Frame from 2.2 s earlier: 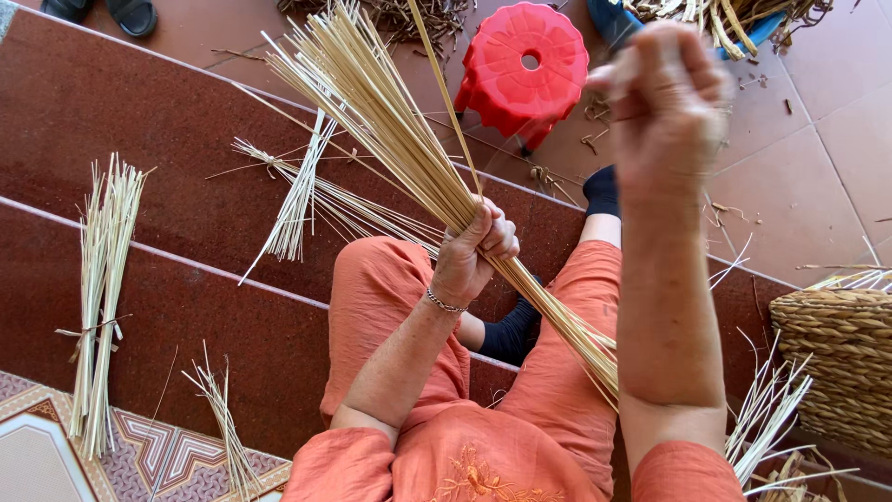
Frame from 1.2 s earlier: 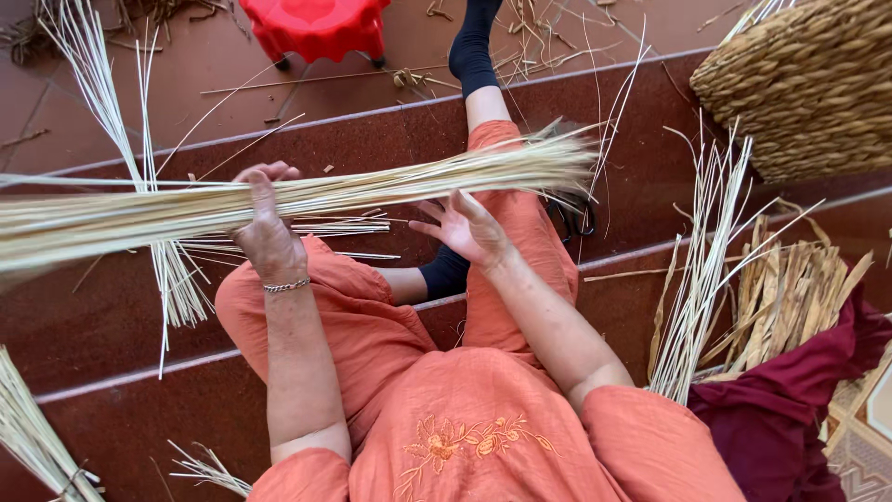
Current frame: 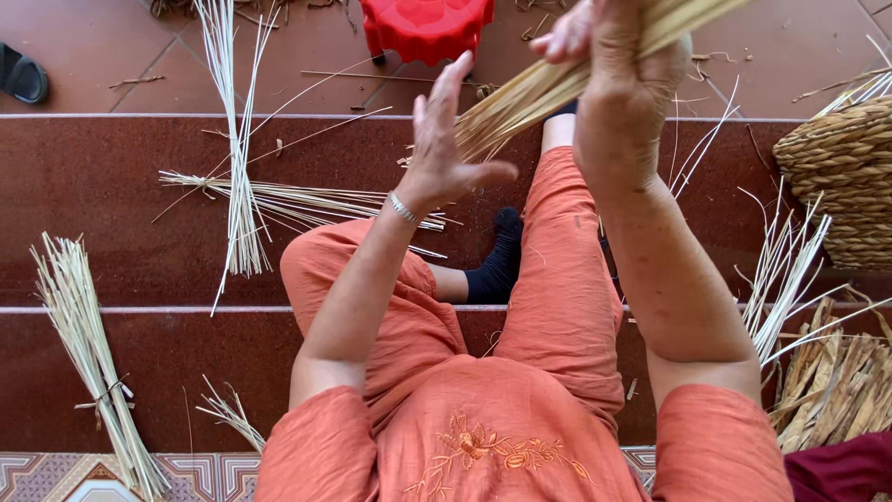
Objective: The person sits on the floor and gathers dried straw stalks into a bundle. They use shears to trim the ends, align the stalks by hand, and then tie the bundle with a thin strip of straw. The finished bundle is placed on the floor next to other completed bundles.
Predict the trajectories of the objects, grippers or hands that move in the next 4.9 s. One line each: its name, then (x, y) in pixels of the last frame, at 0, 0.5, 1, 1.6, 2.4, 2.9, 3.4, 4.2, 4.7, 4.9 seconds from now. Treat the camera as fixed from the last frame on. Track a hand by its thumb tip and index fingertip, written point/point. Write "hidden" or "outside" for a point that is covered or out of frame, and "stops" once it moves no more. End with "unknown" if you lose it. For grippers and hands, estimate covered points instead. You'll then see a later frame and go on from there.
large golden straw bundle: (613, 49) (535, 71) (523, 101) (510, 98) (563, 101) (553, 125) (491, 125) (508, 105) stops
single thin pale straw strand: hidden hidden hidden hidden hidden (704, 164) (704, 164) (699, 150) (709, 153) (721, 150)
left hand: (508, 169)/(461, 66) (516, 146)/(508, 140) (508, 161)/(502, 155) (513, 168)/(497, 167) (419, 143)/(412, 142) (488, 181)/(482, 115) (483, 138)/(473, 132) (493, 108)/(488, 100) (489, 113)/(490, 111) (492, 115)/(492, 114)
right hand: outside/(574, 27) (466, 82)/(481, 61) (480, 93)/(486, 75) (483, 83)/(489, 58) (666, 27)/(637, 48) (605, 80)/(570, 113) (606, 130)/(592, 114) (671, 170)/(686, 166) (683, 176)/(682, 180) (689, 175)/(692, 182)

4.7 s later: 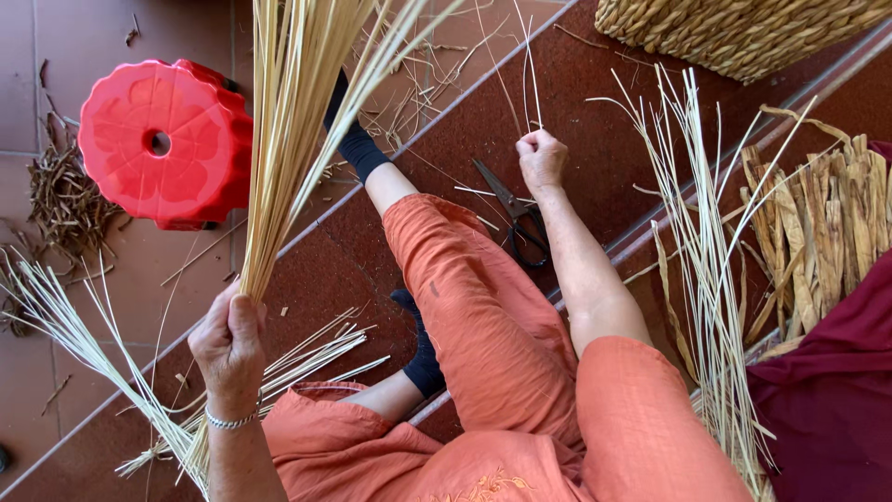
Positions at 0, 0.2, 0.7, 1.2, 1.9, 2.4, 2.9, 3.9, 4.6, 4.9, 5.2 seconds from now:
large golden straw bundle: (256, 272) (267, 261) (269, 266) (281, 324) (334, 316) (305, 321) (318, 382) (337, 343) (343, 353) (385, 331) (583, 318)
brown straw tying strip: hidden hidden hidden hidden hidden hidden hidden (744, 291) (682, 297) (737, 283) (621, 281)
single thin pale straw strand: (510, 105) (523, 88) (534, 120) (565, 138) (399, 371) (329, 420) (391, 449) (571, 444) stops
left hand: (243, 294)/(254, 277) (252, 286)/(262, 272) (254, 290)/(269, 274) (263, 356)/(273, 328) (351, 335)/(331, 329) (325, 355)/(334, 366) (351, 402)/(350, 391) (359, 358)/(344, 348) (361, 370)/(350, 355) (371, 349)/(381, 321) (558, 332)/(558, 290)
right hand: (517, 127)/(519, 132) (526, 117)/(533, 121) (529, 133)/(530, 128) (572, 148)/(575, 143) (380, 317)/(372, 307) (345, 337)/(310, 288) (395, 397)/(394, 391) (755, 296)/(760, 299) (656, 316)/(659, 312) (718, 298)/(716, 295) (621, 287)/(617, 279)

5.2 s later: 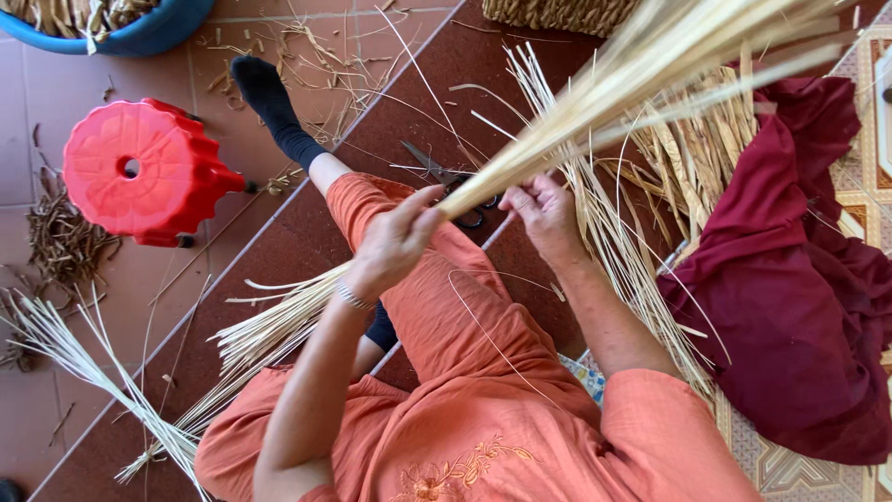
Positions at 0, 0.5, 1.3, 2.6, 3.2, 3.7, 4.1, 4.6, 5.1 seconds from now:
large golden straw bundle: (457, 202) (471, 199) (451, 166) (459, 173) (375, 146) (276, 222) (240, 298) (222, 317) (228, 338)
black shears: (443, 177) (443, 177) (449, 173) (526, 249) (559, 269) (507, 263) (452, 257) stops
brown straw tying strip: (509, 188) (492, 185) (464, 179) (449, 175) (362, 150) (278, 240) (242, 314) (220, 336) (224, 352)
left hand: (435, 213)/(436, 186) (452, 208)/(457, 208) (441, 171)/(446, 172) (448, 178)/(449, 187) (363, 151)/(369, 153) (259, 238)/(276, 227) (224, 324)/(232, 299) (222, 381)/(223, 357) (224, 363)/(230, 356)
right hand: (509, 192)/(506, 188) (528, 270)/(533, 266) (456, 181)/(461, 175) (553, 248)/(508, 258) (561, 290)/(566, 252) (372, 256)/(359, 232) (286, 316)/(277, 310) (212, 335)/(208, 340) (229, 337)/(224, 335)

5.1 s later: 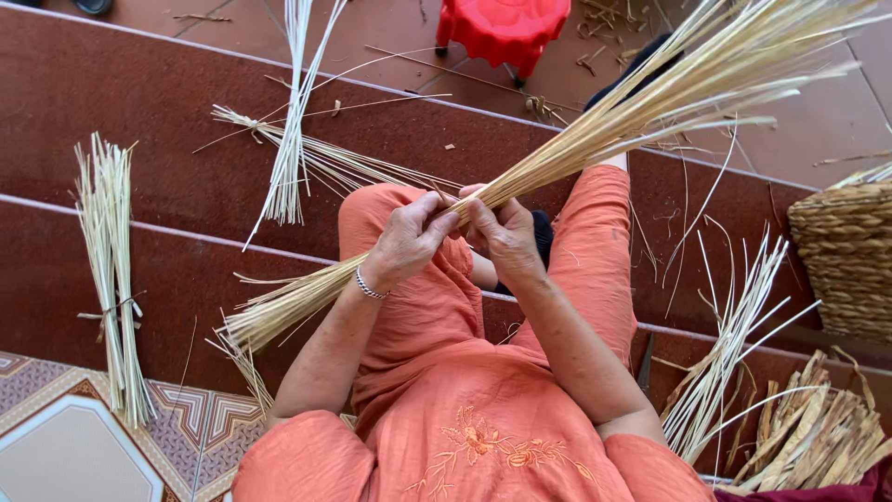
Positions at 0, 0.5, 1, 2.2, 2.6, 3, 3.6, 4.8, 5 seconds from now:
large golden straw bundle: (474, 204) (450, 205) (418, 198) (419, 192) (411, 194) (409, 205) (415, 208) (393, 222) (395, 222)
brown straw tying strip: (457, 206) (439, 212) (409, 206) (417, 194) (410, 195) (407, 205) (414, 210) (393, 224) (394, 224)
left hand: (453, 214)/(454, 213) (439, 212)/(442, 202) (418, 212)/(416, 188) (411, 192)/(403, 189) (409, 203)/(399, 193) (389, 201)/(390, 208) (393, 204)/(396, 208) (380, 202)/(371, 216) (380, 202)/(372, 216)
right hand: (476, 205)/(469, 197) (450, 229)/(449, 216) (417, 228)/(404, 212) (425, 190)/(426, 188) (418, 190)/(415, 195) (417, 201)/(430, 206) (430, 212)/(428, 213) (402, 231)/(411, 241) (404, 233)/(412, 242)

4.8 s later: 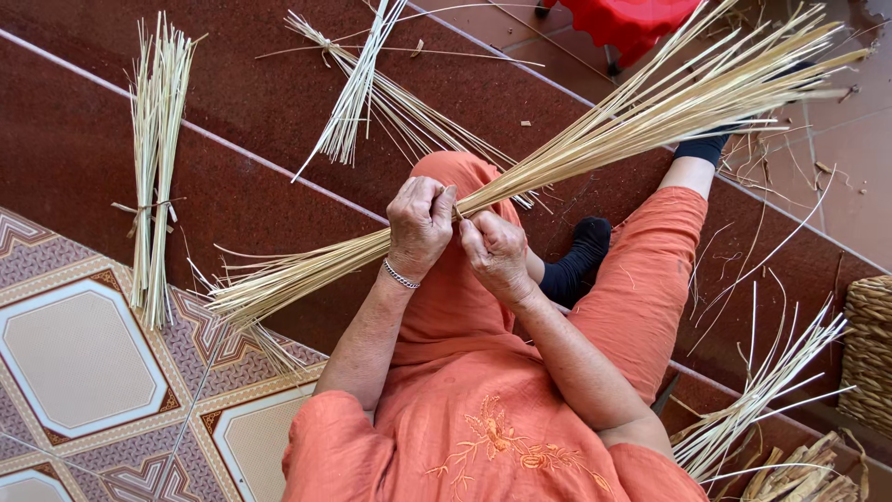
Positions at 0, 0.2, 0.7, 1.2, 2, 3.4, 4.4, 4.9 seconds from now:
large golden straw bundle: (460, 209) (462, 211) (479, 225) (487, 233) (478, 222) (483, 222) (458, 207) (459, 170)
brown straw tying strip: (459, 212) (459, 212) (469, 207) (464, 197) (467, 200) (467, 208) (465, 206) (485, 161)
left hand: (452, 185)/(439, 198) (452, 185)/(439, 198) (471, 191)/(465, 185) (467, 187)/(453, 184) (465, 198)/(456, 190) (460, 216)/(458, 209) (414, 270)/(389, 206) (397, 214)/(373, 193)
right hand: (465, 221)/(472, 233) (467, 224)/(472, 234) (478, 218)/(487, 225) (477, 209)/(477, 199) (478, 189)/(486, 175) (471, 207)/(472, 206) (556, 169)/(540, 153) (597, 85)/(580, 99)

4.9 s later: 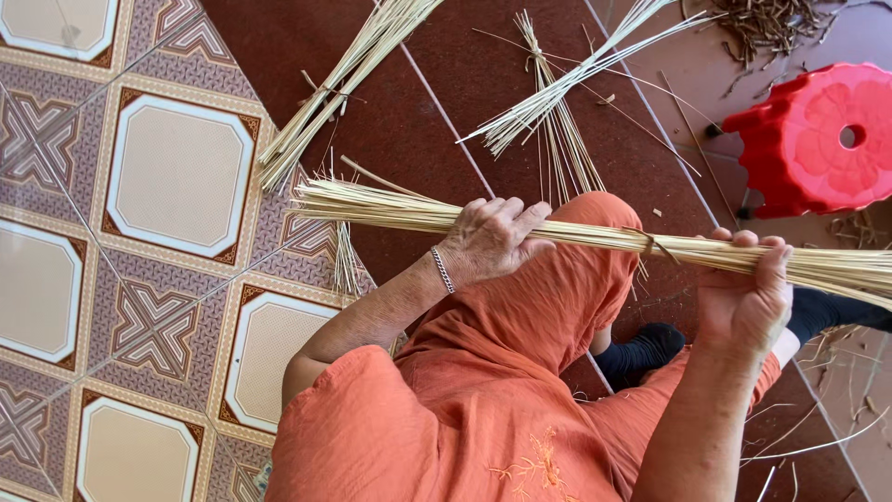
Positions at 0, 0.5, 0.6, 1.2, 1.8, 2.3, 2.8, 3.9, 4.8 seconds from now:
large golden straw bundle: (652, 245) (296, 34) (270, 17) (201, 102) stops
short tied pale straw bundle: (351, 67) (351, 67) (351, 67) (351, 67) (275, 139) (244, 226) (240, 227) (240, 227) hidden
loose thin bunch of whitish stalks: (578, 72) (578, 72) (578, 72) (578, 72) (578, 72) (578, 72) (578, 72) (579, 85) outside
brown straw tying strip: (655, 247) (313, 44) (290, 30) (298, 56) (298, 56) (298, 56) (298, 56) (298, 56) hidden
left hand: (547, 243)/(536, 213) (275, 107)/(266, 127) (254, 91)/(240, 93) (337, 123)/(306, 100) (273, 175)/(252, 162) (274, 248)/(251, 230) (314, 237)/(317, 251) (567, 104)/(556, 82) (796, 325)/(808, 323)
right hand: (791, 244)/(767, 247) (658, 222)/(646, 219) (658, 225)/(647, 223) (657, 225)/(649, 225) (660, 223)/(653, 223) (663, 231)/(654, 232) (651, 242)/(643, 241) (671, 359)/(660, 352) outside

